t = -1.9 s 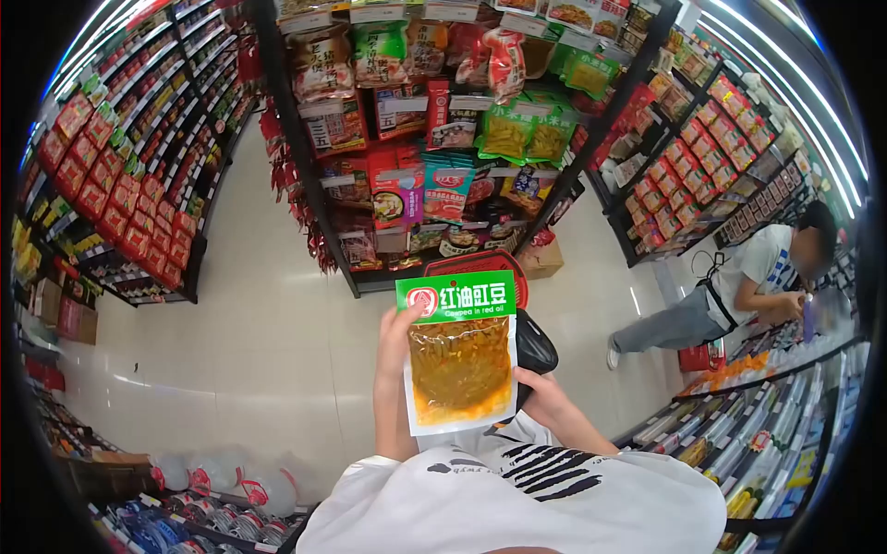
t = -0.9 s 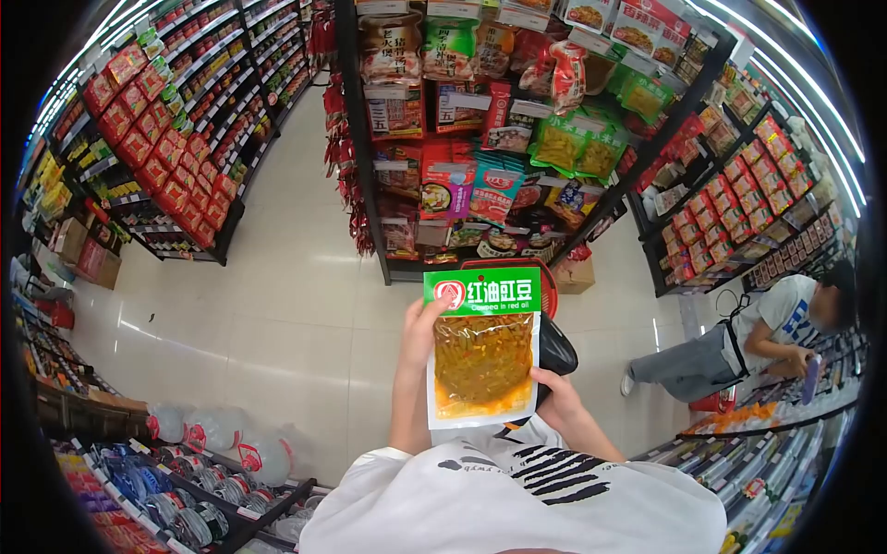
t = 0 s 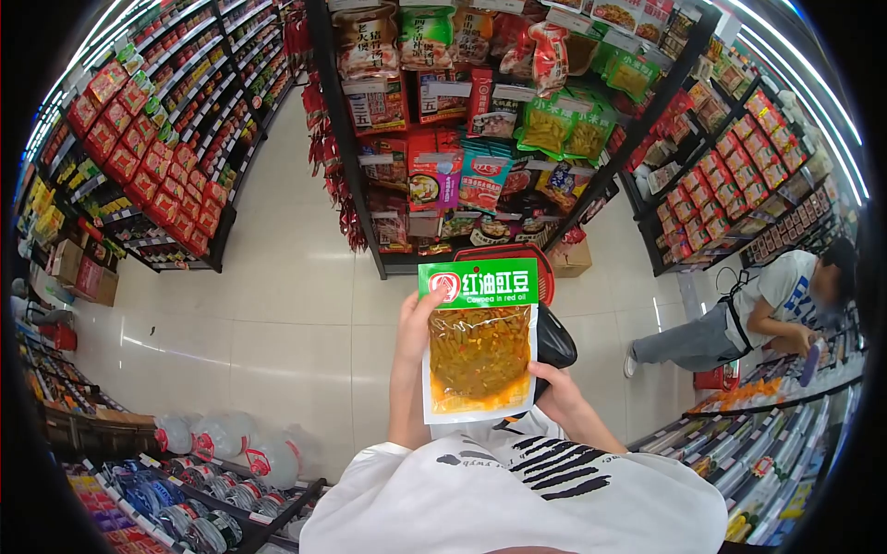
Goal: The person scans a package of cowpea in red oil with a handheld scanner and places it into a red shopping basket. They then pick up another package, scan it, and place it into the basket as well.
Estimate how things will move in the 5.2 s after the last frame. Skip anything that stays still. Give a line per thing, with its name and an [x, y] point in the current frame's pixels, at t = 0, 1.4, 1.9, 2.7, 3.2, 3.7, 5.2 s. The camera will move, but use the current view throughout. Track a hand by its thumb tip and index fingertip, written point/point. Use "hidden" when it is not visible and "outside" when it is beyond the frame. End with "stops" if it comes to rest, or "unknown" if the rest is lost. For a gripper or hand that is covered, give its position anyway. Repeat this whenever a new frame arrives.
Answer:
green-topped packet of cowpea in red oil: [478, 339] [508, 331] [549, 310] [459, 293] [443, 283] [460, 283] [447, 295]
black and orange handheld barcode scanner: [553, 341] [585, 345] [618, 333] [538, 370] [564, 348] [581, 344] [526, 381]
left hand: [439, 286]/[451, 284] [457, 292]/[459, 285] [498, 322]/[482, 277] [419, 286]/[445, 265] [406, 299]/[419, 268] [447, 319]/[442, 281] [420, 299]/[431, 278]
right hand: [530, 367]/[523, 339] [564, 374]/[543, 356] [572, 362]/[585, 336] [499, 395]/[511, 360] [524, 376]/[539, 334] [543, 364]/[558, 342] [514, 416]/[508, 392]

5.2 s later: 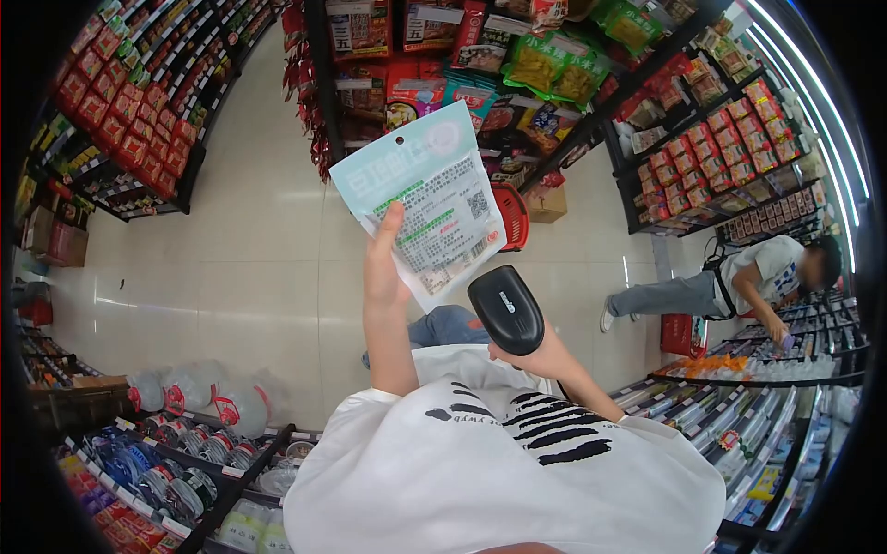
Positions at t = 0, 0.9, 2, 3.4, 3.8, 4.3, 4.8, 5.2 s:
green-topped packet of cowpea in red oil: [421, 205] [440, 196] [551, 215] [583, 60] [612, 21] [616, 20] [614, 20] [585, 6]
black and orange handheld barcode scanner: [506, 309] [552, 269] [591, 183] [667, 22] [676, 29] [685, 27] [676, 25] [681, 82]
left hand: [391, 206]/[405, 187] [394, 161]/[420, 161] [570, 195]/[577, 224] [579, 48]/[565, 31] [611, 10]/outside [614, 6]/outside [612, 2]/outside outside
right hand: [491, 348]/[485, 320] [523, 304]/[522, 263] [566, 213]/[574, 187] [658, 20]/[655, 8] [680, 18]/[668, 4] [685, 17]/[673, 3] [668, 28]/[661, 13] [675, 86]/[669, 73]

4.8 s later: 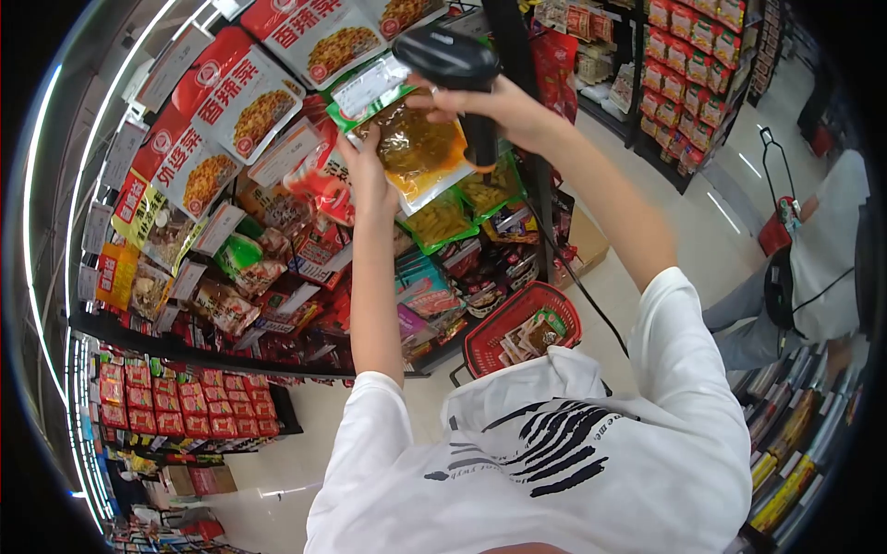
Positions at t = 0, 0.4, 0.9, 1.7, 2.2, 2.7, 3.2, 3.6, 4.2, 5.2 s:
green-topped packet of cowpea in red oil: [406, 143] [390, 122] [390, 110] [384, 115] stops
black and orange handheld barcode scanner: [452, 64] [565, 153] [662, 297] [526, 449] [496, 482] [555, 420] [622, 350] [572, 397] [559, 405] [592, 391]
green-topped packet of cowpea in red oil: [542, 332] [542, 332] [542, 332] [542, 332] [542, 332] [542, 332] [542, 332] [542, 332] [546, 332] [524, 339]
left hand: [375, 126]/[359, 114] [359, 110]/[341, 110] [377, 129]/[346, 133] [458, 431]/[460, 422] [485, 551]/[487, 553] [484, 475]/[485, 470] [507, 437]/[506, 440] [506, 399]/[509, 403] [534, 337]/[530, 330] [519, 341]/[510, 329]
right hand: [439, 104]/[418, 70] [554, 196]/[537, 149] [644, 332]/[642, 281] [525, 438]/[516, 447] [495, 473]/[496, 484] [550, 412]/[548, 422] [615, 345]/[617, 355] [568, 404]/[571, 406] [563, 409]/[559, 415] [586, 396]/[584, 399]

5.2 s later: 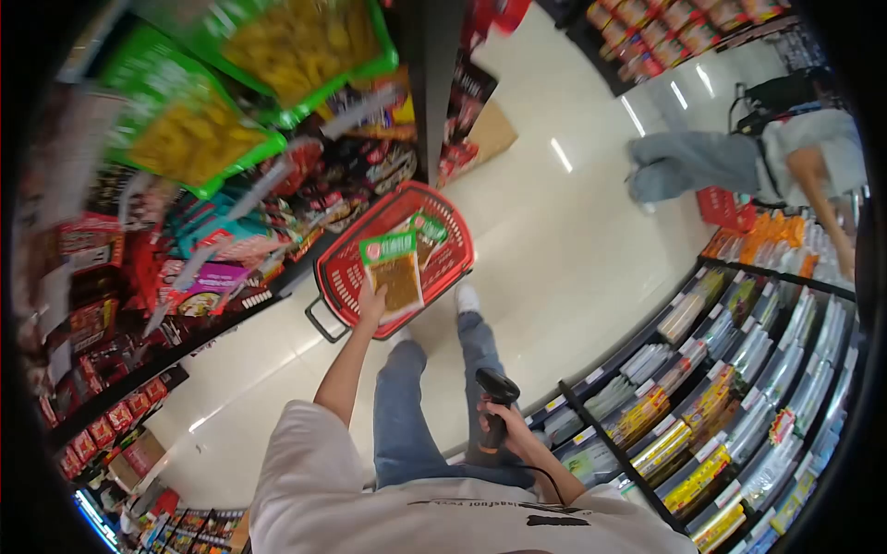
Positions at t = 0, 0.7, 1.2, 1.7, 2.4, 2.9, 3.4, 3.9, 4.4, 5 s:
black and orange handheld barcode scanner: [496, 393] [655, 455] [585, 462] [483, 540] outside outside outside [402, 551] outside outside
green-topped packet of cowpea in red oil: [394, 274] [413, 338] [429, 411] [385, 474] [359, 507] [333, 492] [364, 515] [379, 513] [287, 515] [253, 492]
left hand: [385, 285]/[372, 268] [400, 378]/[388, 348] [404, 472]/[388, 422] [321, 527]/[329, 491] outside/[280, 542] outside outside outside outside [235, 541]/[239, 527]
right hand: [489, 405]/[484, 400] [621, 503]/[629, 469] [537, 504]/[566, 459] outside/[457, 531] outside outside outside outside/[392, 543] outside outside

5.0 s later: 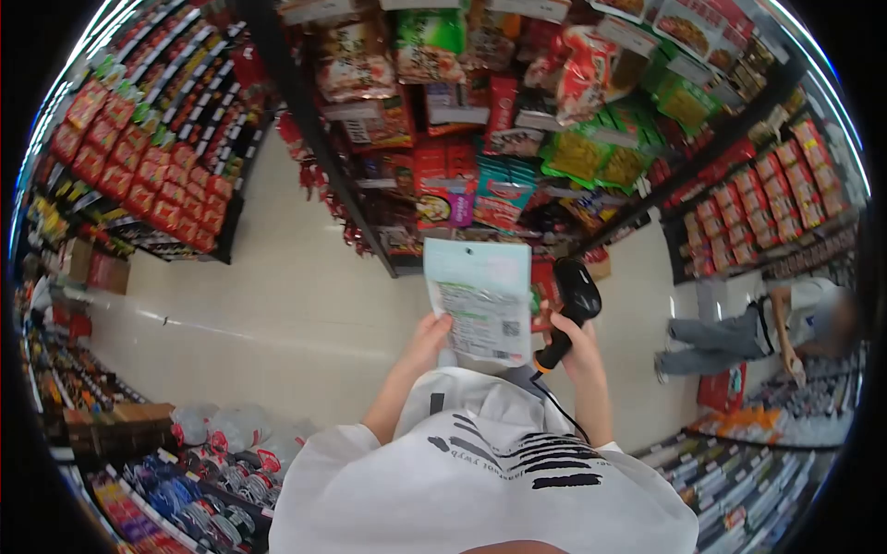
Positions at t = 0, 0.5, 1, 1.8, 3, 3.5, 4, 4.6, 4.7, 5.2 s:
black and orange handheld barcode scanner: [577, 295] [593, 309] [623, 321] [613, 330] [609, 329] [612, 330] [615, 326] [613, 331] [611, 329] [601, 328]
green-topped packet of cowpea in red oil: [481, 301] [533, 293] [569, 296] [476, 305] [541, 321] [522, 293] [537, 307] [539, 301] stops
left hand: [448, 315]/[462, 309] [498, 318]/[515, 312] [535, 307]/[545, 306] [507, 298]/[512, 311] [517, 327]/[520, 318] [492, 306]/[514, 311] [509, 317]/[509, 300] [517, 323]/[519, 309] [517, 324]/[519, 309] [511, 333]/[517, 318]
right hand: [555, 318]/[558, 302] [580, 322]/[579, 313] [605, 337]/[602, 319] [607, 337]/[597, 334] [584, 352]/[590, 329] [598, 343]/[593, 330] [598, 343]/[597, 328] [585, 352]/[592, 329] [585, 352]/[591, 329] [572, 350]/[576, 324]

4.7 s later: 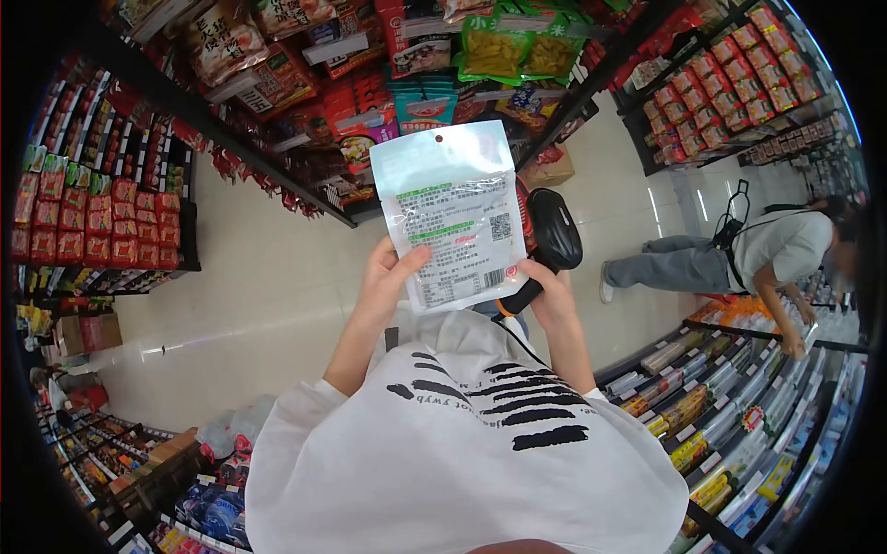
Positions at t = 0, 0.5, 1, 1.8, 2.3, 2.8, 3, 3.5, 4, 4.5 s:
black and orange handheld barcode scanner: [553, 233] [541, 233] [532, 229] [520, 234] [525, 235] [533, 236] [533, 238] [525, 240] [525, 241] [515, 233]
green-topped packet of cowpea in red oil: [449, 217] [444, 217] [433, 215] [426, 226] [433, 225] [438, 226] [440, 225] [433, 228] [433, 228] [422, 220]
left hand: [423, 250]/[427, 232] [418, 262]/[425, 243] [406, 264]/[413, 244] [408, 276]/[411, 255] [411, 270]/[414, 250] unknown
right hand: [524, 265]/[529, 236] [508, 265]/[511, 234] [498, 264]/[503, 231] [491, 267]/[494, 239] [496, 266]/[501, 239] [502, 267]/[508, 240] [504, 269]/[509, 242] [497, 269]/[502, 246] [498, 269]/[499, 243] [486, 270]/[489, 238]

